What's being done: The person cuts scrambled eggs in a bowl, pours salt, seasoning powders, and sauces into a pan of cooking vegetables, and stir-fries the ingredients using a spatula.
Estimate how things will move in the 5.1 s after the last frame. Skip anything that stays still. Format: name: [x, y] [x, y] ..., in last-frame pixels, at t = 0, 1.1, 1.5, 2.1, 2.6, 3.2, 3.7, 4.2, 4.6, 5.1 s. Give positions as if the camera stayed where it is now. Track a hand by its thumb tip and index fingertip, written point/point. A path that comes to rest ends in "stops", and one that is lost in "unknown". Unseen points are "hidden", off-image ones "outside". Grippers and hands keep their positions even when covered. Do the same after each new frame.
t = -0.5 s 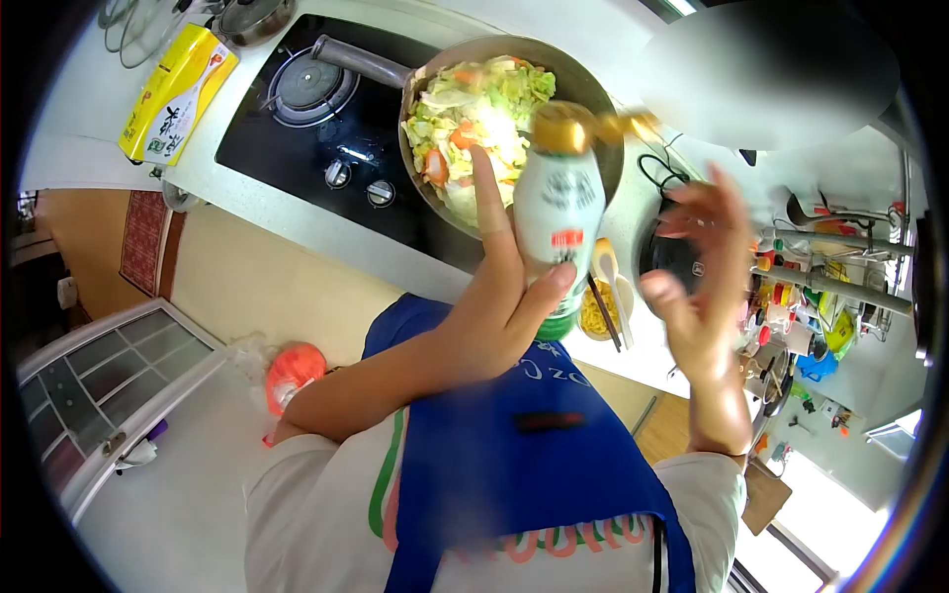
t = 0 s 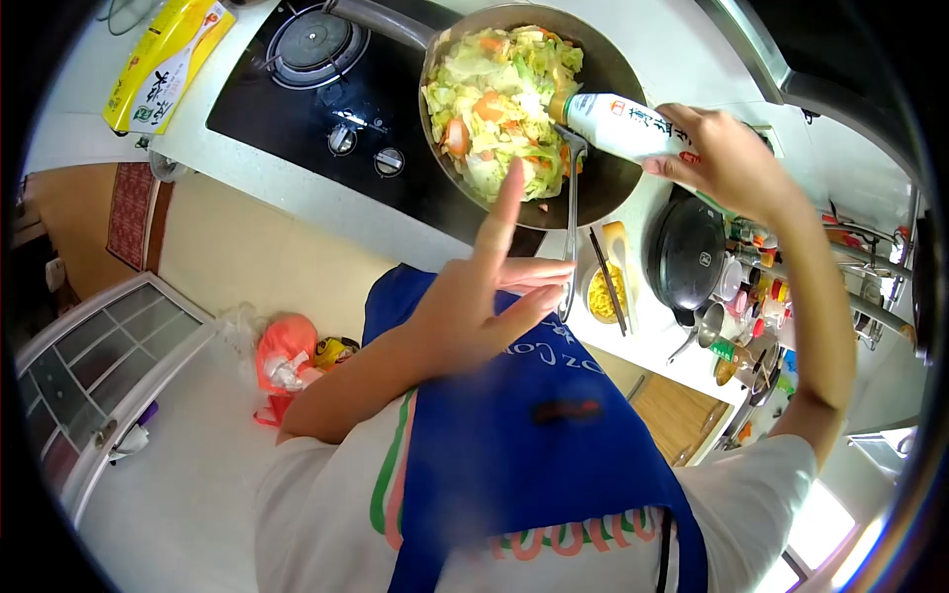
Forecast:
white sauce bottle with gold cap: [630, 129] [635, 108] [654, 106] [677, 286] [717, 376] [782, 325] [760, 296] stops
clear sauce bottle with green label and black cap: [730, 353] [730, 353] [730, 353] [730, 353] [730, 353] [730, 353] [730, 353] [729, 359] [737, 398] [700, 343]
left hand: [554, 293]/[497, 162] [502, 297]/[403, 184] [517, 324]/[443, 214] [709, 381]/[747, 256] [733, 412]/[775, 355] [756, 388]/[783, 339] [738, 372]/[752, 328] [743, 373]/[765, 335] [737, 415]/[779, 381] [702, 409]/[723, 324]
right hand: [653, 173]/[665, 121] [681, 132]/[677, 100] [695, 150]/[699, 119] [702, 351]/[737, 289] [755, 405]/[784, 385] [806, 350]/[812, 349] [780, 313]/[792, 303] [753, 373]/[755, 377] [795, 418]/[793, 416] [762, 418]/[748, 339]

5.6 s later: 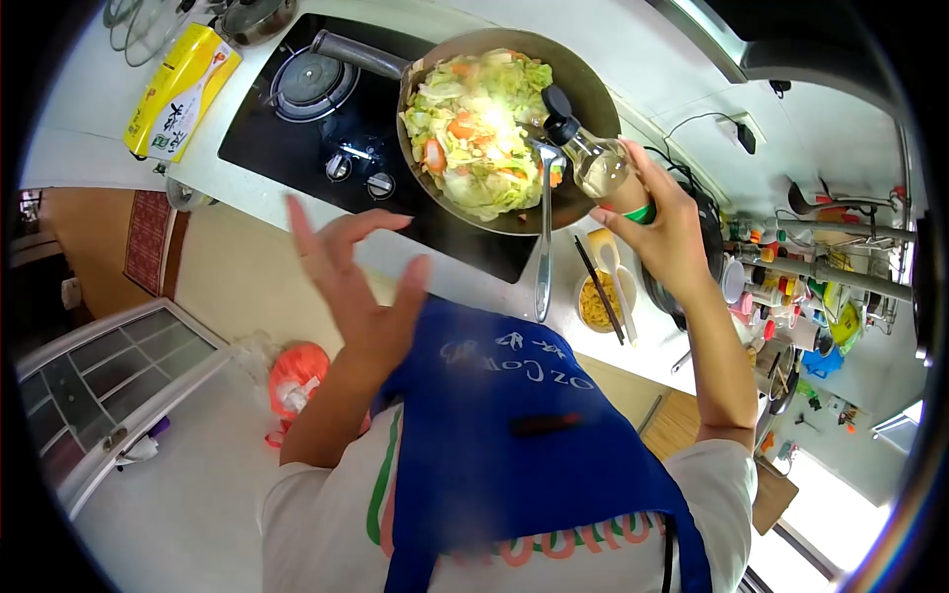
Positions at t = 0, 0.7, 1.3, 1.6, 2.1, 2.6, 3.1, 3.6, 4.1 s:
clear sauce bottle with green label and black cap: [605, 172] [577, 134] [596, 137] [603, 153] [610, 109] [633, 195] [727, 327] [762, 335] [759, 312]
left hand: [426, 257]/[291, 195] [348, 193]/[230, 167] [362, 201]/[243, 166] [364, 207]/[244, 168] [385, 178]/[243, 130] unknown
right hand: [603, 213]/[625, 137] [581, 154]/[573, 85] [601, 160]/[594, 84] [614, 175]/[602, 97] [610, 144]/[637, 73] [663, 248]/[686, 163] [763, 374]/[790, 349] [773, 341]/[784, 344] [767, 319]/[778, 318]

